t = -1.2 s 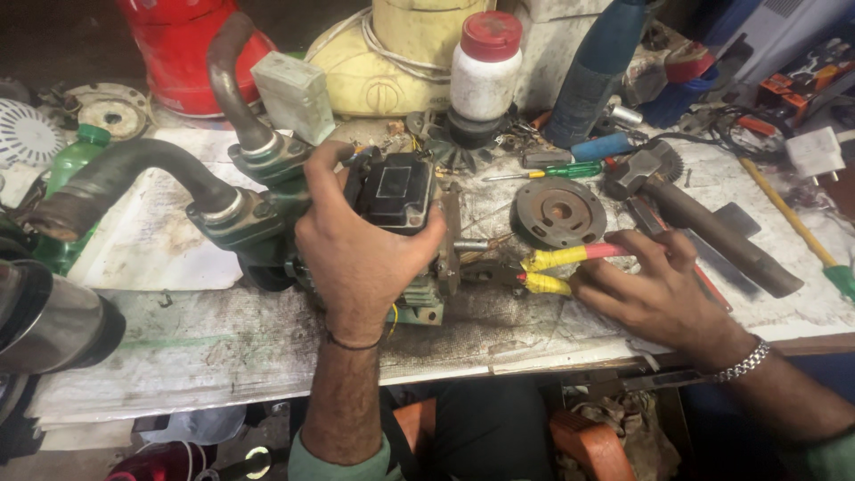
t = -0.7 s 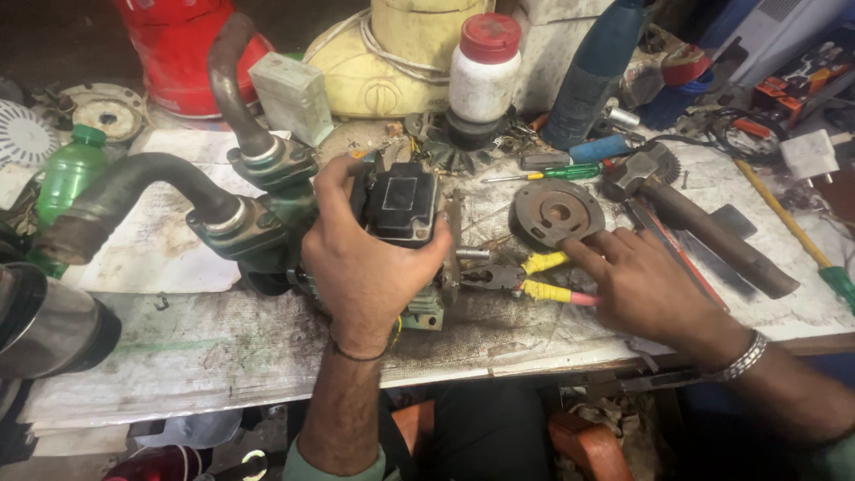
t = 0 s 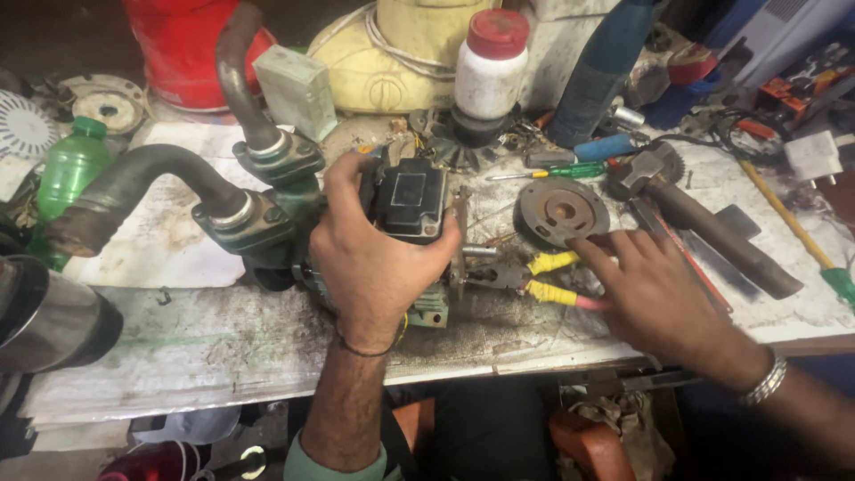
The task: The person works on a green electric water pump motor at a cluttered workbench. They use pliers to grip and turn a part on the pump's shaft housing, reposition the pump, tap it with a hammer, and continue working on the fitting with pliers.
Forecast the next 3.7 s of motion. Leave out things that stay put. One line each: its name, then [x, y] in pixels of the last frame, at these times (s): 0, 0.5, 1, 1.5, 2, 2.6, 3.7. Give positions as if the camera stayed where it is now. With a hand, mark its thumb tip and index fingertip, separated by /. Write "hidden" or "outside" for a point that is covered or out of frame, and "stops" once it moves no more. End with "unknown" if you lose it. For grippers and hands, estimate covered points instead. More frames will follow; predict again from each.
green electric water pump: [323, 230] [323, 232] [325, 228] [324, 228] [329, 231] [340, 238] [370, 224]
pliers with red and yellow handles: [548, 278] [545, 281] [547, 279] [546, 281] [549, 280] [547, 283] [636, 222]
left hand: [449, 210]/[364, 152] [448, 210]/[364, 150] [448, 206]/[367, 147] [448, 208]/[368, 149] [452, 212]/[374, 159] [457, 226]/[385, 179] [453, 266]/[417, 206]
right hand: [588, 302]/[573, 237] [590, 294]/[579, 240] [588, 302]/[574, 290] [584, 304]/[571, 245] [598, 311]/[566, 247] [593, 315]/[574, 280] [493, 262]/[499, 242]

